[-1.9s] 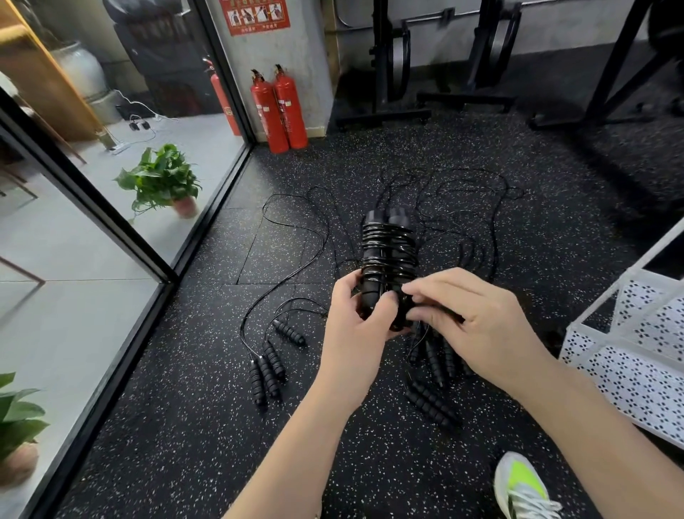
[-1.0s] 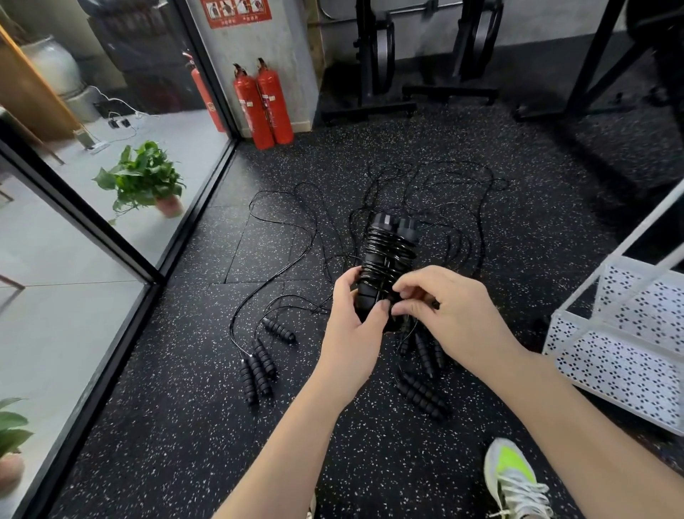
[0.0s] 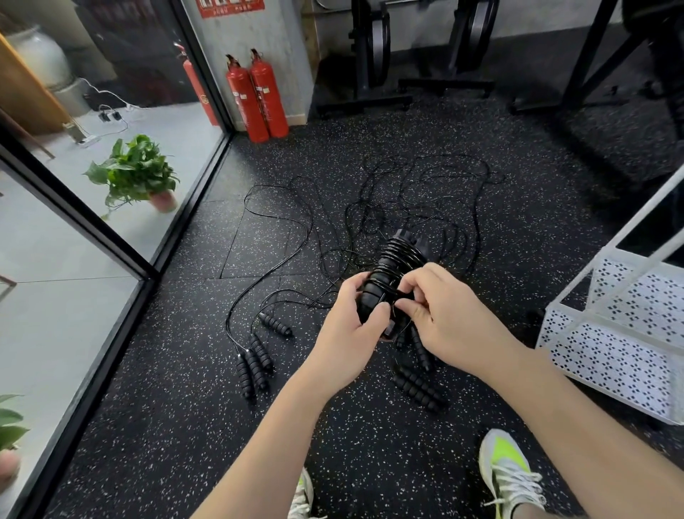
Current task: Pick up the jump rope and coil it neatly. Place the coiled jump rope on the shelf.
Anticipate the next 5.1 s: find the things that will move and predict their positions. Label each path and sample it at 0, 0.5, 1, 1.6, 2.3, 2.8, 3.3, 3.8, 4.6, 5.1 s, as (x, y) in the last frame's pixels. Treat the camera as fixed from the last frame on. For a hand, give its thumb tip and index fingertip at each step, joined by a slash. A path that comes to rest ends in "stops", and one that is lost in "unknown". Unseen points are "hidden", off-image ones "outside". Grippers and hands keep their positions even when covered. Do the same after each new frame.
black jump rope with foam handles: (392, 274) (398, 278) (399, 270) (406, 277) (402, 273) (398, 254) (412, 245) outside outside outside
left hand: (385, 302)/(378, 273) (402, 319)/(384, 277) (393, 300)/(380, 265) (399, 312)/(388, 269) (393, 308)/(392, 278) (390, 289)/(389, 263) (410, 288)/(402, 262) outside outside outside
right hand: (398, 301)/(400, 295) (405, 310)/(412, 307) (411, 308)/(398, 306) (406, 306)/(398, 305) (408, 302)/(406, 301) (424, 278)/(428, 278) (450, 254)/(444, 257) outside outside outside

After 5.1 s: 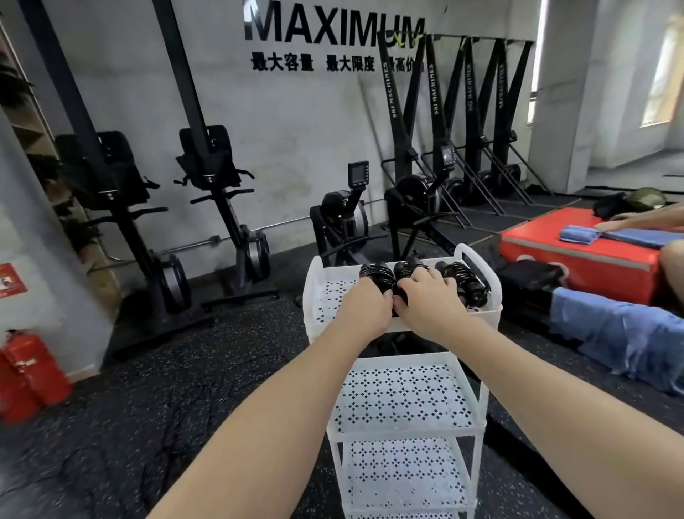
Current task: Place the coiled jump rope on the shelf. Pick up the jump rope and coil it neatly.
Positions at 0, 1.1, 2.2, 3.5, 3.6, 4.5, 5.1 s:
left hand: (387, 289)/(368, 290) outside outside outside outside outside unknown
right hand: (395, 293)/(401, 289) outside outside outside outside outside unknown

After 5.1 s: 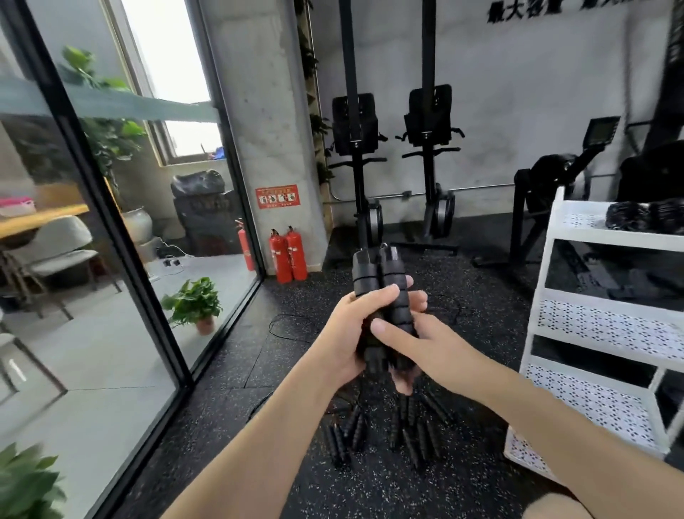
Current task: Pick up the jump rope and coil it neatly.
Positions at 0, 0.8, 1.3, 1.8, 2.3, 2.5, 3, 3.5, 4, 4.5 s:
black jump rope with foam handles: (383, 308) (383, 315) (365, 307) (352, 301) (361, 293) (369, 289) (379, 282) (397, 299) (399, 319) (391, 326)
left hand: (396, 290)/(407, 287) (414, 326)/(428, 308) (393, 301)/(393, 297) (369, 287)/(382, 274) (381, 279)/(384, 268) (392, 269)/(391, 267) (403, 266)/(399, 264) (407, 348)/(396, 252) (373, 328)/(382, 300) (377, 347)/(382, 310)
right hand: (371, 323)/(373, 339) (406, 239)/(391, 279) (389, 302)/(371, 294) (388, 327)/(369, 305) (371, 308)/(370, 326) (381, 303)/(381, 328) (391, 298)/(387, 317) (398, 309)/(403, 315) (394, 320)/(409, 331) (389, 323)/(404, 335)

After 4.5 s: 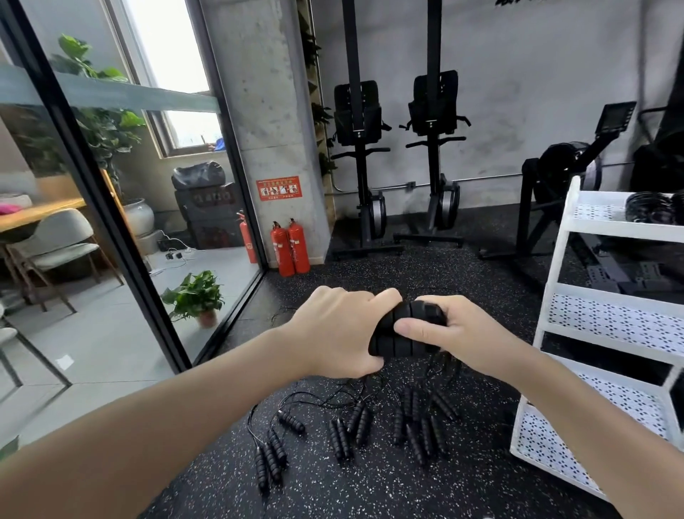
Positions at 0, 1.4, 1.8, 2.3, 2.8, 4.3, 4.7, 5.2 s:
black jump rope with foam handles: (398, 329) (370, 287) (357, 275) (352, 266) (355, 283) (362, 312) (364, 313) (358, 308)
left hand: (382, 350)/(388, 311) (361, 301)/(358, 272) (352, 292)/(343, 269) (353, 291)/(338, 269) (350, 303)/(342, 276) (378, 338)/(404, 317) (377, 335)/(395, 344) (372, 324)/(404, 328)
right hand: (396, 325)/(412, 338) (400, 309)/(402, 277) (421, 298)/(412, 283) (417, 300)/(414, 299) (418, 280)/(423, 304) (396, 322)/(384, 267) (394, 317)/(397, 270) (418, 304)/(412, 255)

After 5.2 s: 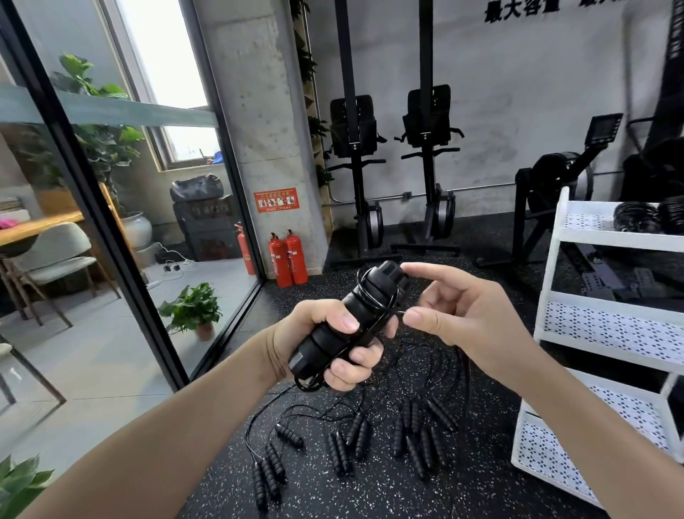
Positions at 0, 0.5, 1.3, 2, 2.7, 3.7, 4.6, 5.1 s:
black jump rope with foam handles: (351, 321) (381, 314) (391, 278) (388, 343) (374, 307) (396, 314) (376, 300) (389, 281)
left hand: (364, 337)/(396, 340) (397, 317)/(421, 331) (387, 320)/(377, 276) (360, 343)/(392, 318) (341, 331)/(357, 285) (369, 339)/(398, 289) (348, 320)/(358, 285) (377, 303)/(361, 273)
right hand: (409, 317)/(403, 268) (414, 297)/(413, 307) (412, 320)/(392, 348) (407, 322)/(407, 323) (392, 290)/(393, 293) (397, 346)/(397, 348) (397, 307)/(387, 283) (396, 349)/(382, 340)

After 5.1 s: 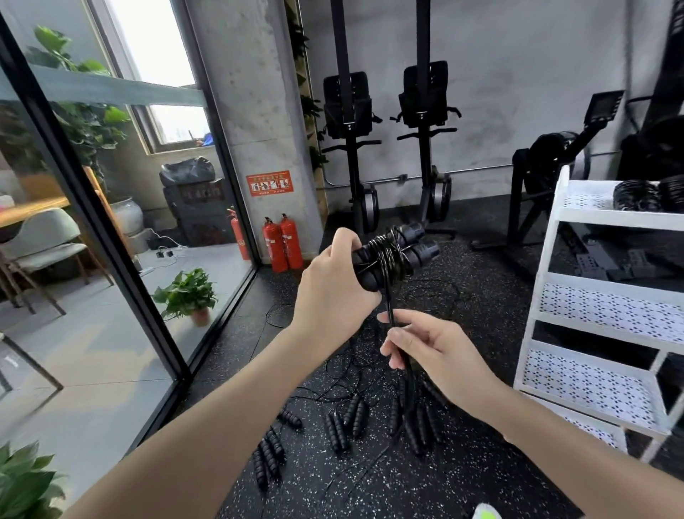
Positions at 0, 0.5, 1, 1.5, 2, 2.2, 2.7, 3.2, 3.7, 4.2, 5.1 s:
black jump rope with foam handles: (387, 262) (406, 281) (397, 341) (370, 292) (378, 274) (381, 278) (400, 287) (396, 351) (381, 308) (391, 304) (398, 268)
left hand: (375, 285)/(359, 254) (389, 320)/(385, 269) (370, 350)/(392, 311) (349, 316)/(356, 275) (372, 295)/(353, 266) (374, 314)/(361, 285) (377, 331)/(382, 291) (355, 345)/(373, 325) (344, 316)/(353, 288) (347, 316)/(362, 285) (380, 324)/(373, 286)
right hand: (394, 332)/(380, 322) (397, 325)/(410, 338) (402, 307)/(406, 305) (390, 290)/(375, 271) (376, 344)/(374, 292) (381, 346)/(379, 313) (385, 349)/(395, 348) (402, 317)/(400, 314) (395, 295)/(404, 303) (408, 257)/(415, 269) (386, 325)/(391, 337)

